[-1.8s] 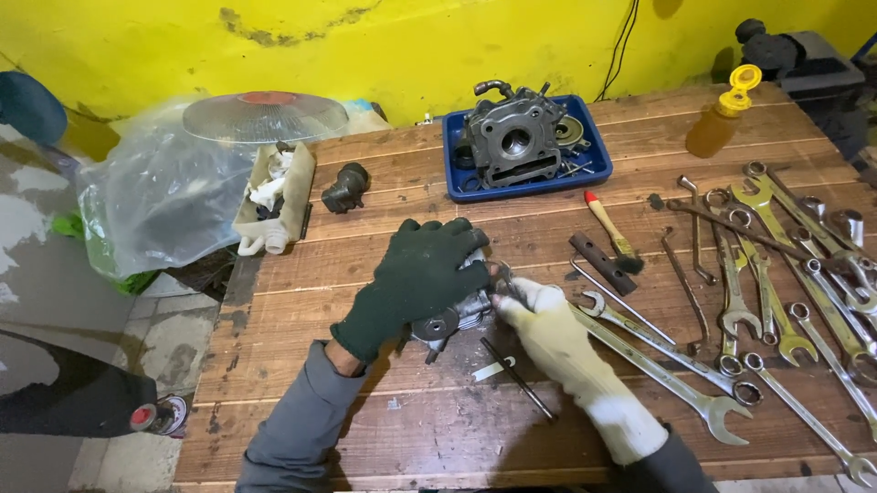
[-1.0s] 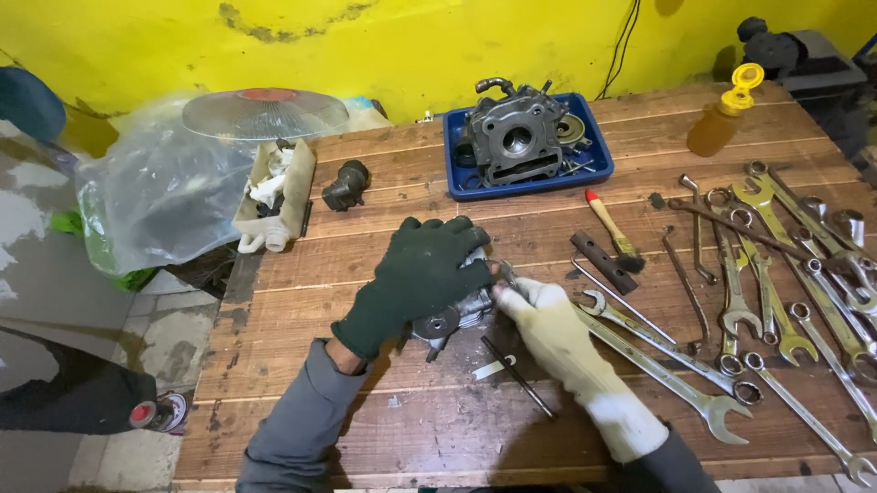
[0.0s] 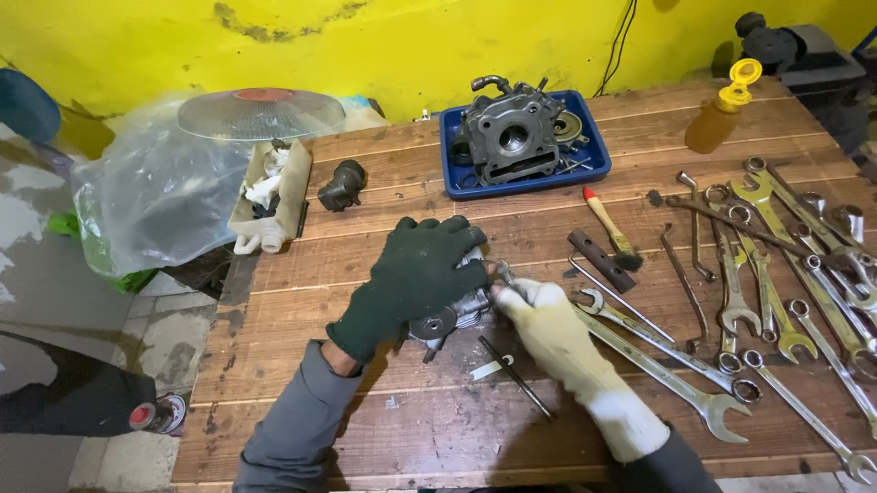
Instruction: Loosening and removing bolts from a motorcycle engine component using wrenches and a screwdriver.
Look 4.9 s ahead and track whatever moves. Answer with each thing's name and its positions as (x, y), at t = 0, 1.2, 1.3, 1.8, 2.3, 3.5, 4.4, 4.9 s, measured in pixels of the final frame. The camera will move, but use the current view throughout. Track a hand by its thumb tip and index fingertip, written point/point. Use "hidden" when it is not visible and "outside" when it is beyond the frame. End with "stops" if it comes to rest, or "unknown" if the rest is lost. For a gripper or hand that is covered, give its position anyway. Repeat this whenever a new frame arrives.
small open-ended wrench: (510, 282) (512, 278) (509, 280) (528, 271) (586, 224) (547, 226) (535, 252) (564, 232)
left hand: (485, 264)/(482, 242) (485, 265)/(484, 242) (485, 266)/(486, 244) (484, 264)/(483, 244) (479, 262)/(482, 232) (309, 235)/(309, 249) (333, 221)/(333, 231) (340, 221)/(338, 216)
right hand: (494, 298)/(489, 302) (500, 290)/(489, 289) (499, 291)/(493, 300) (512, 293)/(503, 286) (557, 234)/(559, 231) (543, 244)/(548, 245) (533, 261)/(528, 271) (556, 269)/(547, 244)

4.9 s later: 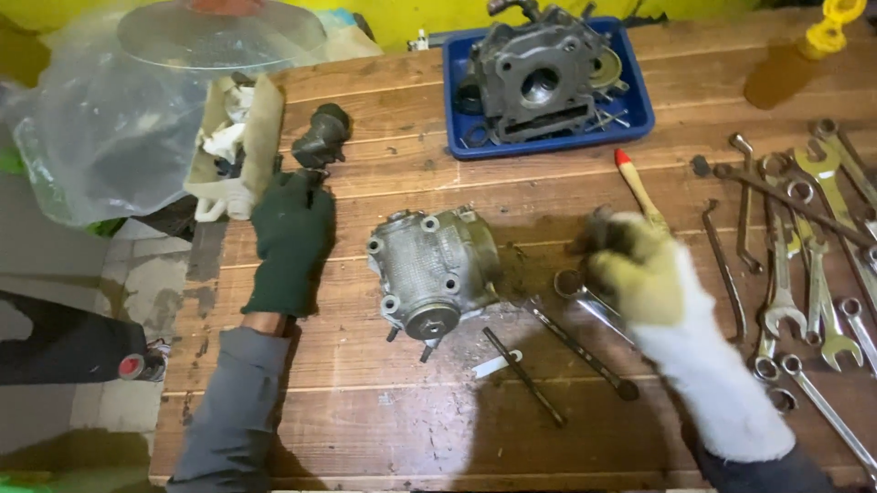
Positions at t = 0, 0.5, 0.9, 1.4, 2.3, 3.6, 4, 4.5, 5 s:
grey metal engine cylinder head: (432, 271) (432, 271) (432, 271) (432, 271) (455, 265) (454, 277) stops
small open-ended wrench: (603, 227) (681, 212) (708, 177) hidden hidden hidden hidden hidden hidden
small dark metal engine cover: (491, 253) (491, 253) (491, 253) (491, 253) (508, 258) (515, 264) stops
left hand: (320, 186)/(317, 177) (319, 185)/(321, 181) (316, 180)/(319, 179) (316, 185)/(310, 176) (467, 292)/(457, 215) (472, 310)/(474, 219) stops
right hand: (589, 274)/(578, 239) (682, 228)/(672, 211) (714, 204)/(689, 185) (534, 251)/(536, 204) (503, 302)/(487, 213) (490, 304)/(493, 219) (493, 302)/(495, 218) (494, 302)/(484, 227) (490, 305)/(490, 224)

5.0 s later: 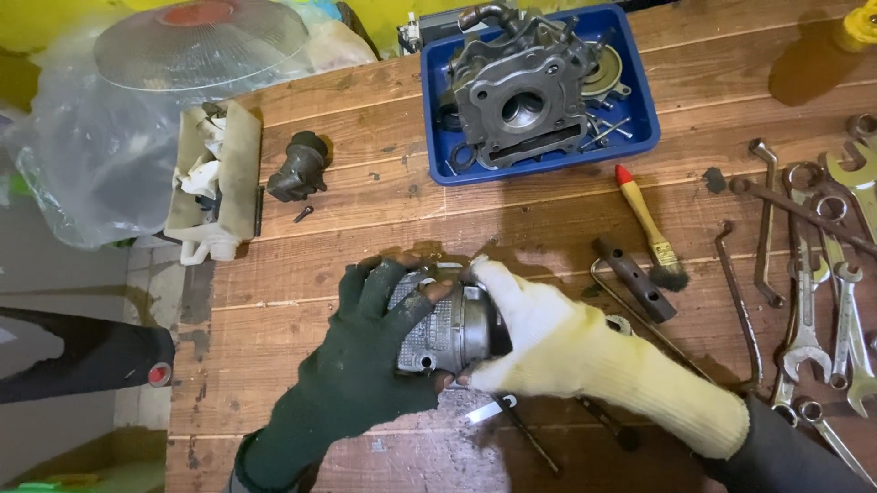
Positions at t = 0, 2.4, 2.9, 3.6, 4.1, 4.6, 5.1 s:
grey metal engine cylinder head: (440, 325) (455, 320) (452, 315) (458, 341) (456, 322) stops
small dark metal engine cover: (497, 323) hidden hidden (506, 334) (511, 277) (520, 254) (526, 249)
left hand: (448, 374)/(444, 285) (469, 337)/(470, 289) (478, 311)/(475, 297) (476, 385)/(474, 291) (493, 371)/(450, 274) (476, 377)/(456, 277) (467, 385)/(457, 280)

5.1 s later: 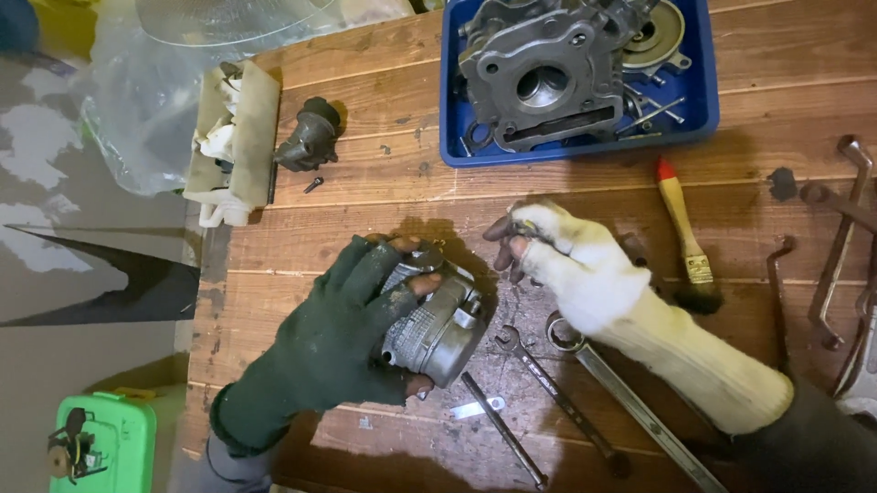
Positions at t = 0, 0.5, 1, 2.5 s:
grey metal engine cylinder head: (430, 322) (426, 325) (418, 331) (397, 331)
small dark metal engine cover: (521, 246) (519, 248) (430, 258) hidden
right hand: (516, 245)/(499, 241) (510, 241)/(503, 237) (432, 267)/(415, 274) (421, 267)/(410, 280)

